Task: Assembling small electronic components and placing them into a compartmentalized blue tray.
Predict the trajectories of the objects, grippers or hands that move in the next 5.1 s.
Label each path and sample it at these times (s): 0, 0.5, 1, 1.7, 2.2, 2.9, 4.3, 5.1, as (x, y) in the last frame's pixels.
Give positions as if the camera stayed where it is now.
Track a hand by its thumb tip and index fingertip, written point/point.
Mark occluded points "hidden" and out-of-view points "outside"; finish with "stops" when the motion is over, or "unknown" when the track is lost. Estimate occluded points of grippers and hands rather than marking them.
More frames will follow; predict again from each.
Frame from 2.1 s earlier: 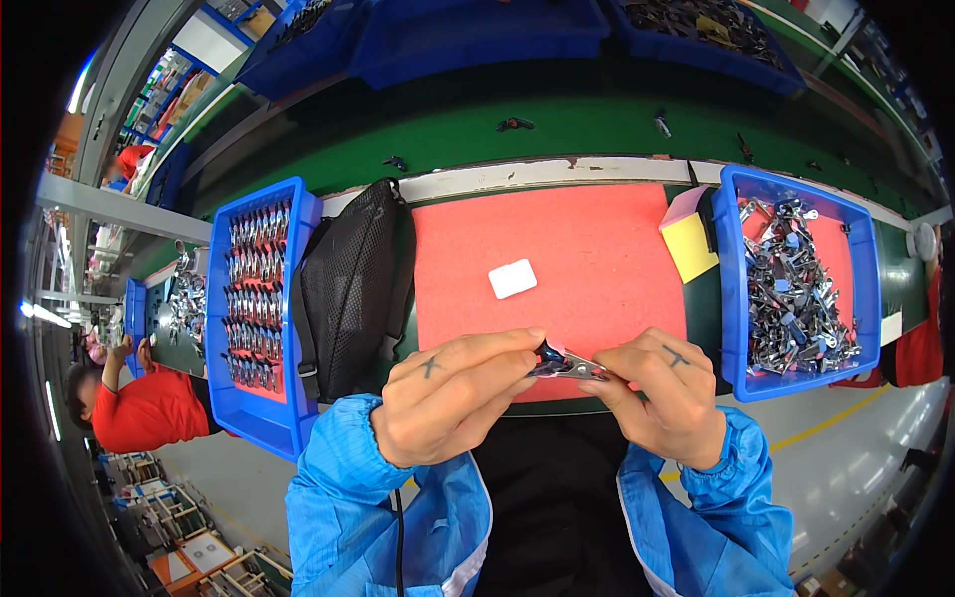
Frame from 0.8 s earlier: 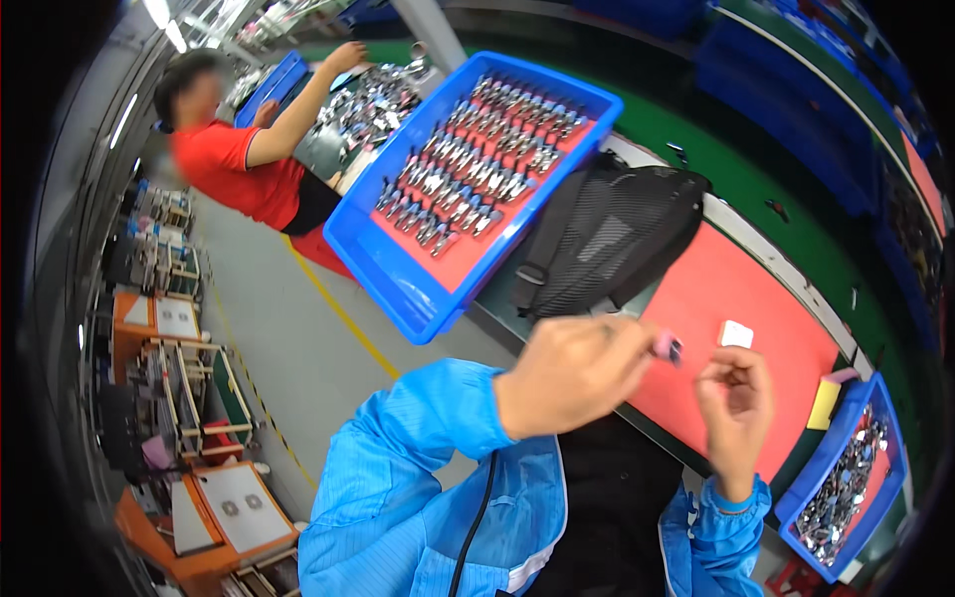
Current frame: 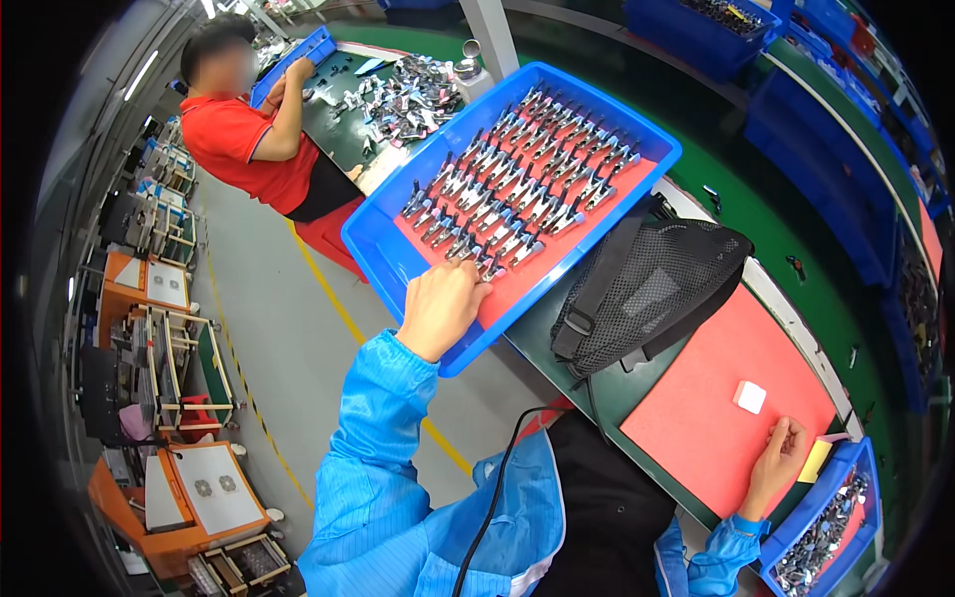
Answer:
small black plastic component: (797, 269) (797, 269) (797, 269) (797, 269) (797, 269) (775, 235) (763, 426) (755, 429)
left hand: (484, 289)/(471, 285) (401, 228)/(411, 211) (415, 243)/(429, 228) (437, 278)/(454, 264) (632, 304)/(651, 295) (775, 241)/(779, 237) (774, 431)/(793, 427) (765, 441)/(779, 435)

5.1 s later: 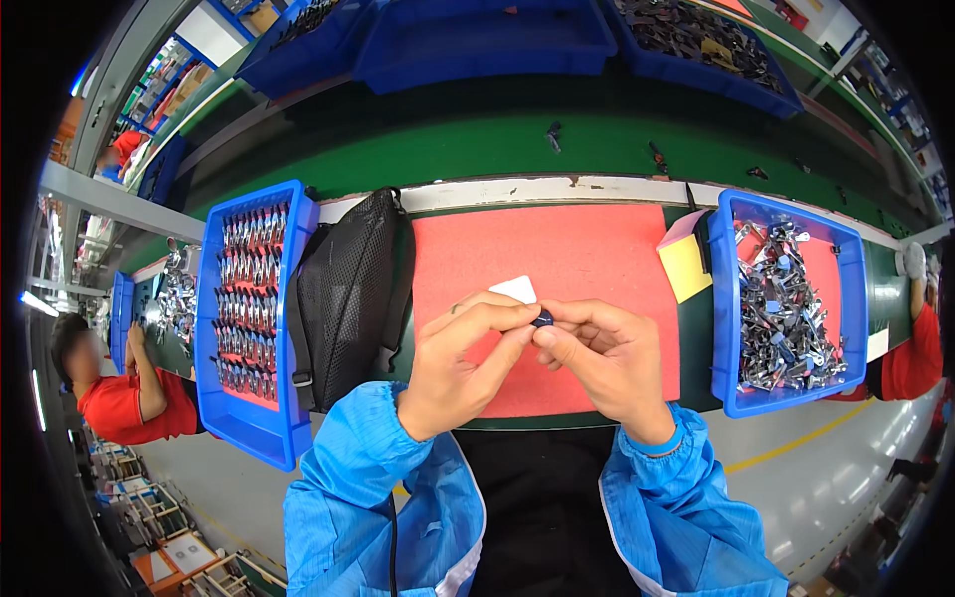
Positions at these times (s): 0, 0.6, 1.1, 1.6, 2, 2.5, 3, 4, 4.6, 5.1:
small black plastic component: (542, 318) (551, 326) (522, 289) (517, 292) (515, 292) (515, 288) (524, 305) (558, 279) (575, 335) (576, 336)
metal spring clip with blue pad: hidden hidden hidden hidden hidden (734, 228) (750, 235) (594, 325) (593, 340) (599, 340)
left hand: (524, 333)/(530, 316) (533, 338)/(539, 326) (502, 304)/(510, 289) (497, 317)/(503, 303) (499, 297)/(495, 292) (498, 291)/(493, 279) (510, 306)/(500, 296) (530, 304)/(531, 267) (531, 341)/(558, 320) (544, 352)/(564, 330)
right hand: (544, 337)/(537, 303) (560, 334)/(543, 313) (581, 336)/(577, 318) (641, 347)/(636, 330) (795, 299)/(798, 283) (740, 230)/(748, 222) (751, 234)/(764, 238) (598, 352)/(606, 349) (610, 364)/(625, 350) (607, 363)/(628, 344)

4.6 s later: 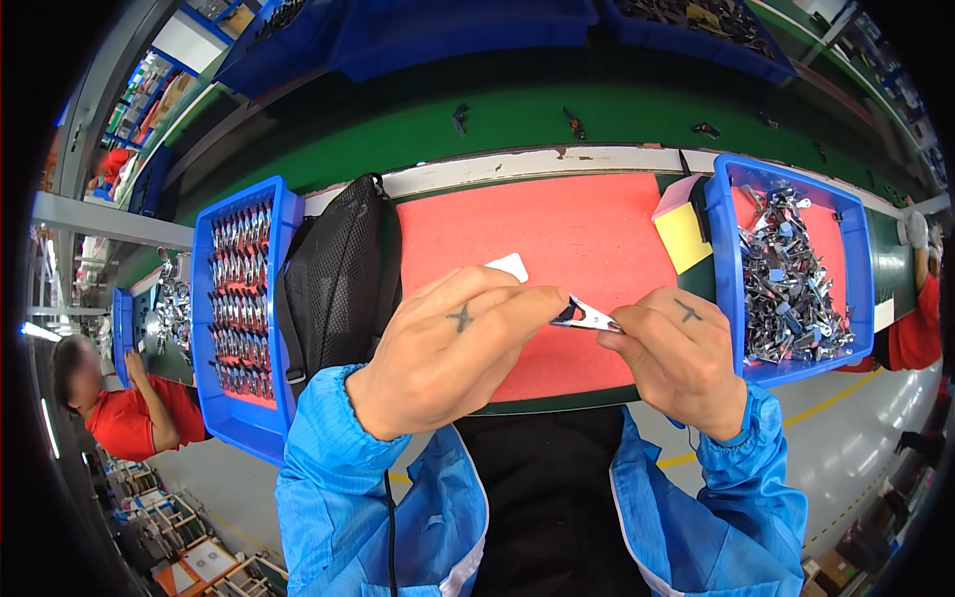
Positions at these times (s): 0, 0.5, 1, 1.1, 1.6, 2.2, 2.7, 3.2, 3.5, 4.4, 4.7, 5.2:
small black plastic component: (564, 312) (565, 313) (569, 303) (562, 303) (595, 276) (599, 299) (359, 341) hidden hidden hidden hidden hidden
metal spring clip with blue pad: (588, 316) (593, 316) (595, 313) (588, 312) (615, 287) (615, 305) (371, 350) (283, 383) (289, 378) hidden hidden hidden
blue tray with rows of clips: (246, 313) (246, 313) (246, 313) (246, 313) (246, 313) (246, 313) (246, 313) (246, 313) (246, 313) (266, 299) (255, 308) (256, 309)
left hand: (521, 321)/(545, 297) (535, 332)/(553, 307) (545, 327)/(550, 298) (542, 320)/(549, 293) (568, 311)/(565, 285) (572, 345)/(567, 305) (373, 372)/(347, 354) (293, 389)/(285, 391) (301, 383)/(289, 385) (260, 415)/(267, 395) (258, 439)/(260, 412) (246, 452)/(249, 420)
right hand: (607, 342)/(622, 326) (604, 340)/(624, 319) (614, 337)/(627, 319) (616, 334)/(627, 318) (631, 304)/(633, 282) (601, 318)/(603, 291) (521, 320)/(524, 309) (555, 295)/(558, 295) (559, 293)/(561, 295) (551, 288)/(554, 288) (501, 324)/(505, 323) (530, 353)/(535, 355)

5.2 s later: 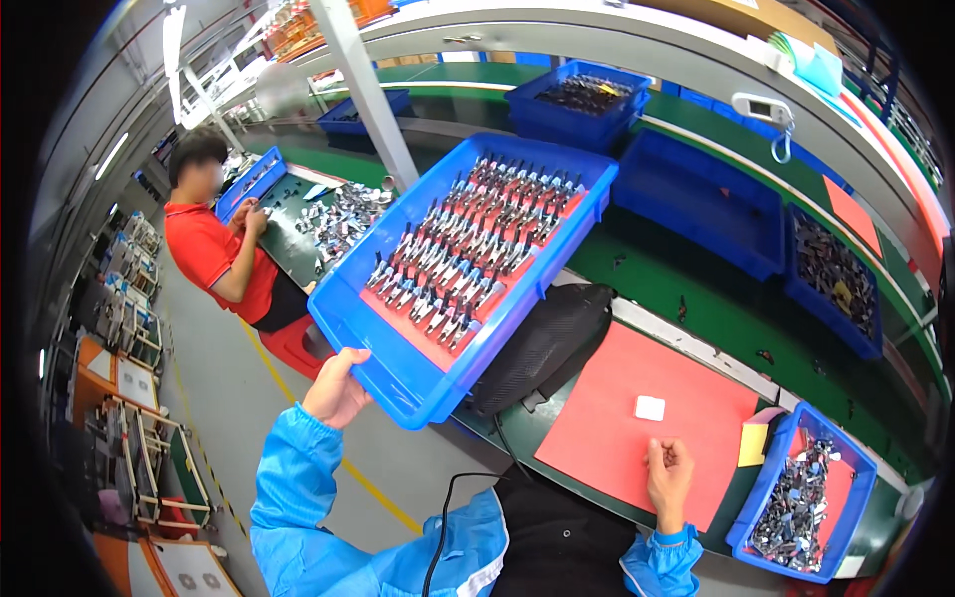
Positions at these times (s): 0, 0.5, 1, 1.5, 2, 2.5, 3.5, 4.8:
blue tray with rows of clips: (466, 264) (466, 265) (450, 256) (467, 252) (473, 244) stops
yellow and pink sticky note pad: (754, 442) (754, 442) (754, 442) (754, 442) (754, 442) (767, 405) (707, 374) (700, 396)
black pen: hidden hidden hidden (808, 359) (808, 359) (818, 356) (842, 350) (757, 416)
left hand: (366, 351)/(378, 333) (354, 334)/(367, 325) (370, 328)/(378, 322) (361, 316)/(365, 322) (712, 442)/(716, 425) (768, 376)/(764, 362) (716, 326)/(711, 323) (690, 393)/(711, 369)
right hand: (651, 441)/(650, 446) (660, 434)/(660, 440) (679, 423)/(679, 427) (692, 417)/(694, 418) (801, 418)/(807, 410) (812, 348)/(813, 343) (844, 316)/(835, 306) (736, 396)/(733, 393)

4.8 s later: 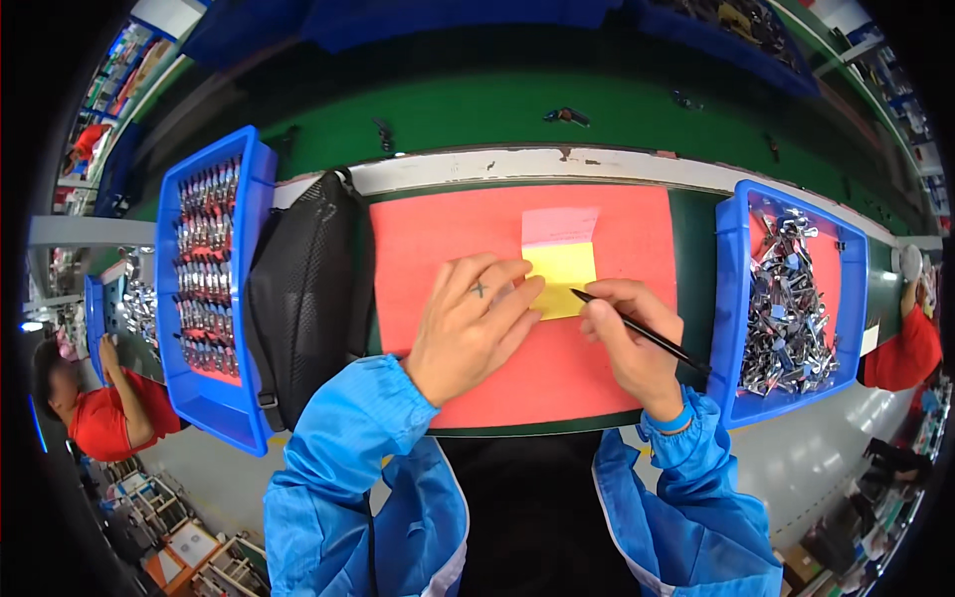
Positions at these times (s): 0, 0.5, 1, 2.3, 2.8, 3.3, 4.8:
black pen: (639, 330) (610, 321) (605, 324) (610, 324) (611, 325) (614, 328) (691, 335)
right hand: (596, 303)/(592, 294) (560, 298)/(568, 286) (559, 298)/(567, 287) (562, 300)/(571, 288) (564, 301)/(573, 289) (566, 300)/(574, 290) (650, 293)/(658, 285)

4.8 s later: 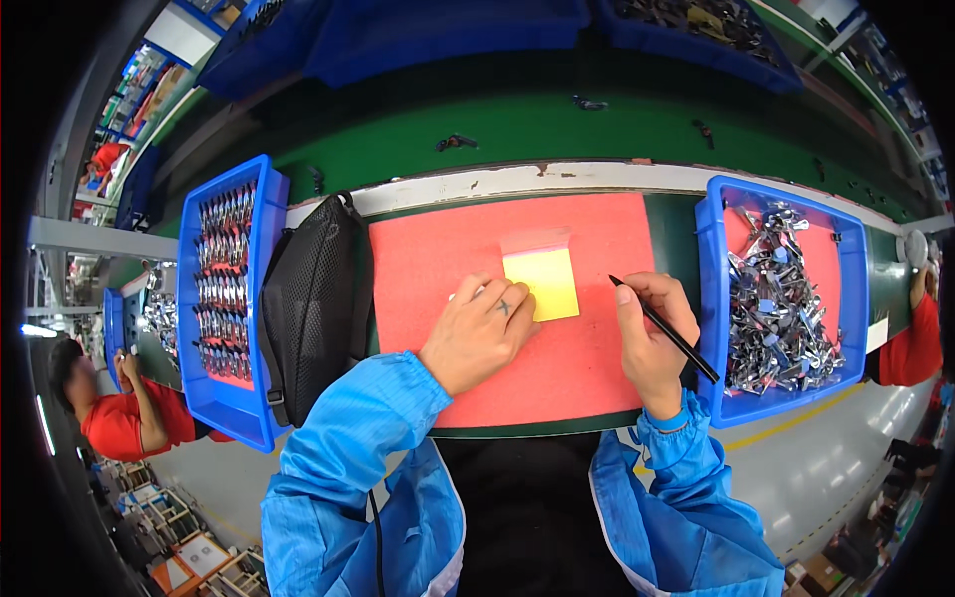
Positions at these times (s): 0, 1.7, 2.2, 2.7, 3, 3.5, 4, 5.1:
black pen: (664, 328) (632, 309) (632, 310) (632, 311) (632, 312) (641, 312) (641, 313) (623, 280)
left hand: (526, 331)/(529, 302) (531, 325)/(521, 301) (529, 327)/(526, 296) (542, 324)/(536, 293) (559, 324)/(550, 296) (562, 317)/(552, 297) (566, 292)/(553, 283) (237, 261)/(235, 245)
right hand: (622, 290)/(630, 282) (605, 291)/(615, 270) unknown

